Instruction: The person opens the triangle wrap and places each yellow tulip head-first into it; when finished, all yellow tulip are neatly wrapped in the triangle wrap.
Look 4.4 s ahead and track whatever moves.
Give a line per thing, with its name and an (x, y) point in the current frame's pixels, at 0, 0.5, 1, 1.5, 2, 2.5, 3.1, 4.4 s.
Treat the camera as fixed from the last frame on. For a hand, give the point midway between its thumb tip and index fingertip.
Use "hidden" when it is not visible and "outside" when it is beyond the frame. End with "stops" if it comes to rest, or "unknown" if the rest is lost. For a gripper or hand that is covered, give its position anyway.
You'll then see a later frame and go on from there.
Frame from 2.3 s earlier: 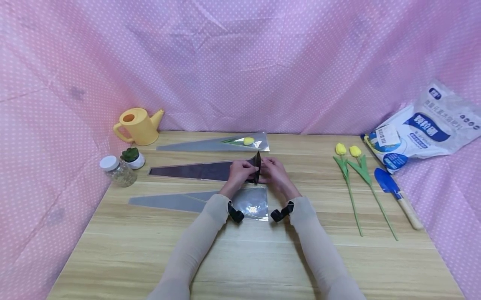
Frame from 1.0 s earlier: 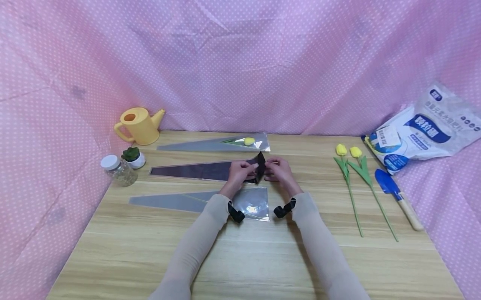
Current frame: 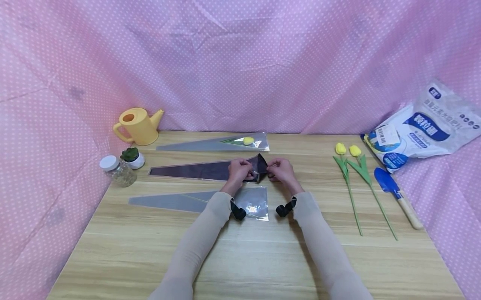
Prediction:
right hand: (266, 169) (267, 169) (286, 165) (322, 166) (346, 173) (357, 183) (352, 192) (347, 189)

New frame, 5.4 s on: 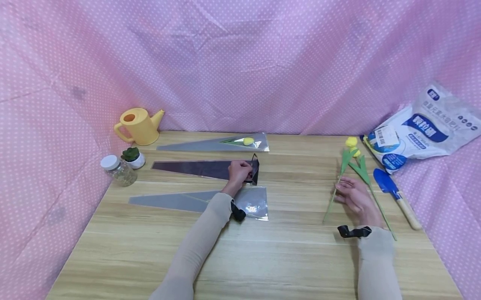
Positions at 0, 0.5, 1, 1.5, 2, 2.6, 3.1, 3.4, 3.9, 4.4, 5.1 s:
yellow tulip with green stem: (337, 182) (334, 178) (333, 172) (331, 170) (328, 169) (329, 165) (316, 163) (309, 161) (310, 161) (308, 160) (296, 158)
right hand: (338, 183) (334, 181) (326, 176) (322, 172) (319, 169) (315, 166) (301, 162) (296, 162) (297, 162) (296, 162) (288, 160)

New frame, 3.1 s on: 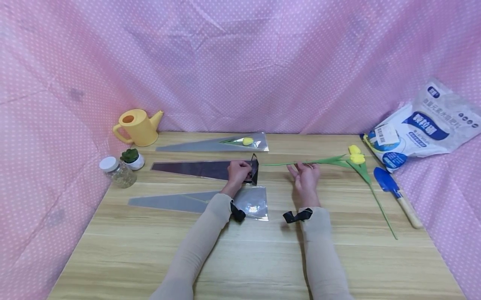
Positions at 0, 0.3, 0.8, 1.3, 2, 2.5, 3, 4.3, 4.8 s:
yellow tulip with green stem: (313, 163) (306, 161) (308, 162) (306, 161) (293, 160) (299, 159) (292, 159) (276, 161) (271, 162)
left hand: (250, 169) (250, 169) (251, 169) (253, 165) (256, 164) stops
right hand: (301, 162) (295, 161) (297, 162) (295, 161) (287, 160) (294, 158) (290, 156) (290, 156) (286, 157)

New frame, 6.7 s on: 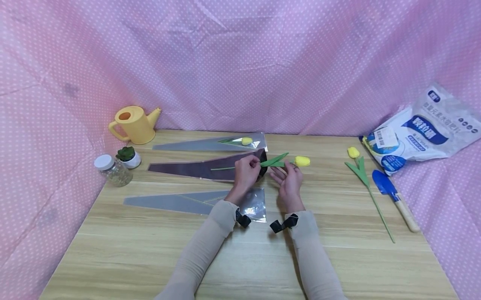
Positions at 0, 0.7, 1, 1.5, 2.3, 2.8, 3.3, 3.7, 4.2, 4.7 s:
dark purple triangular flower wrap: (216, 169) (216, 170) (216, 170) (217, 169) (222, 169) (229, 166) stops
yellow tulip with green stem: (257, 166) (254, 167) (250, 168) (244, 169) (248, 168) (254, 166) (258, 166) (257, 165) (253, 165) (250, 166)
left hand: (258, 163) (258, 163) (259, 163) (262, 163) (261, 162) (241, 164) (235, 166) stops
right hand: (285, 162) (284, 163) (280, 163) (272, 164) (277, 163) (285, 162) (289, 161) (292, 160) stops

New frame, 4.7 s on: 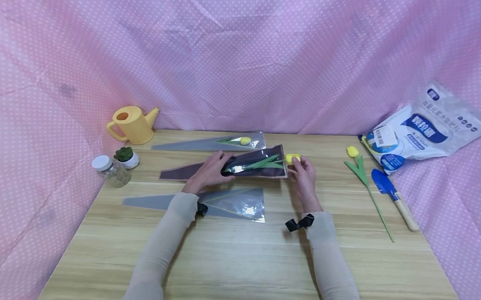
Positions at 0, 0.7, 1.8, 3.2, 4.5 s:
yellow tulip with green stem: (249, 166) (244, 166) (234, 168) (236, 169) (229, 168)
right hand: (293, 158) (289, 159) (287, 159) (288, 165) (282, 159)

